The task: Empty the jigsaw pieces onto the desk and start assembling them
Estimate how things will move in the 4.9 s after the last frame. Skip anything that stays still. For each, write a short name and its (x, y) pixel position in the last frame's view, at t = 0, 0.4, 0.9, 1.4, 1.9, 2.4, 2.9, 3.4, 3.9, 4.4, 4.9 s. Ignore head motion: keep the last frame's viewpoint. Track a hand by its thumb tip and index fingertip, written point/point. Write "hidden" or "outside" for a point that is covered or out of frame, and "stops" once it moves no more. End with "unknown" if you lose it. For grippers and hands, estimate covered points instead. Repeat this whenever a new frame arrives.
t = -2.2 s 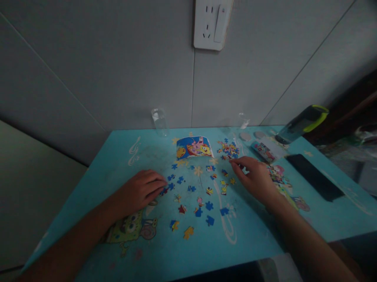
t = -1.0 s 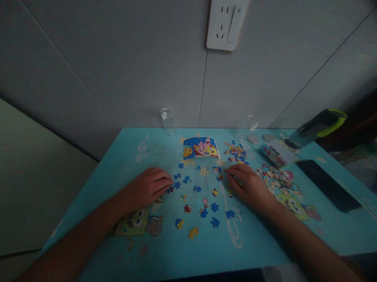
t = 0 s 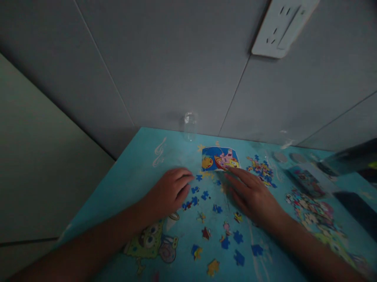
left hand: (189, 187)/(197, 180) (188, 189)/(197, 180) (185, 195)/(202, 185) (186, 196)/(202, 185) (186, 195)/(202, 186) (186, 195)/(201, 184) (187, 194)/(201, 181) (188, 197)/(201, 190) (191, 205)/(200, 203) (192, 200)/(203, 185) (179, 180)/(191, 177)
right hand: (234, 191)/(224, 177) (229, 184)/(215, 172) (224, 182)/(217, 176) (221, 186)/(217, 182) (220, 186)/(217, 182) (220, 187)/(217, 184) (221, 186)/(217, 185) (223, 185)/(218, 184) (222, 187)/(216, 186) stops

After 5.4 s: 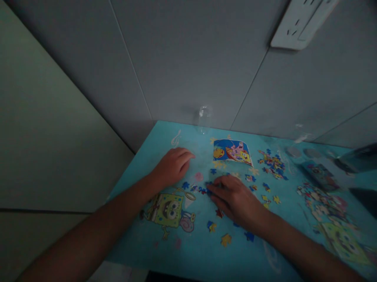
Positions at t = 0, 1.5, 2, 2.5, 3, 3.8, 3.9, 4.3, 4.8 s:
blue and purple jigsaw piece: hidden hidden (270, 214) (279, 219) stops
left hand: (189, 161)/(196, 159) (194, 170)/(198, 169) (194, 172)/(198, 171) stops
right hand: (214, 197)/(206, 189) (195, 201)/(194, 200) (278, 216)/(272, 216) (302, 197)/(291, 191) (295, 206)/(288, 201) (287, 223)/(279, 219) (289, 222)/(279, 216) (285, 205)/(275, 197) (285, 204)/(280, 201)

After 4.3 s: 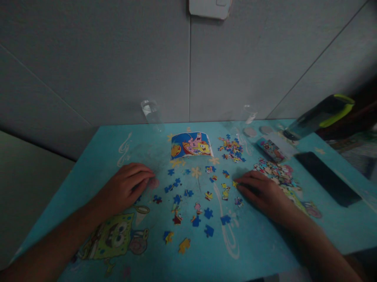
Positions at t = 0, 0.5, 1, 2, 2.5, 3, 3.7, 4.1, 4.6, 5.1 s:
yellow and blue jigsaw piece: hidden hidden hidden hidden hidden hidden (238, 147) (225, 156) (234, 155) (232, 156)
right hand: (242, 188)/(234, 182) (242, 188)/(238, 185) (241, 202)/(239, 199) (242, 190)/(239, 190) (243, 173)/(241, 173) (235, 149)/(236, 149) (240, 151)/(237, 146) (228, 162)/(222, 160) (237, 161)/(233, 159) (238, 148)/(233, 145)

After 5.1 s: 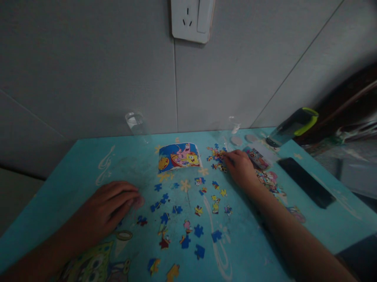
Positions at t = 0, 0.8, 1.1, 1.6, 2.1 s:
red and blue jigsaw piece: hidden (221, 155) (214, 164) (216, 181) (211, 190)
left hand: (131, 203)/(141, 196) (135, 199)/(143, 185) (175, 212)/(184, 207) (202, 209)/(208, 199) (199, 206)/(202, 202)
right hand: (226, 158)/(222, 154) (223, 154)/(222, 153) (219, 165)/(214, 164) (215, 178)/(214, 179) (218, 189)/(210, 188)

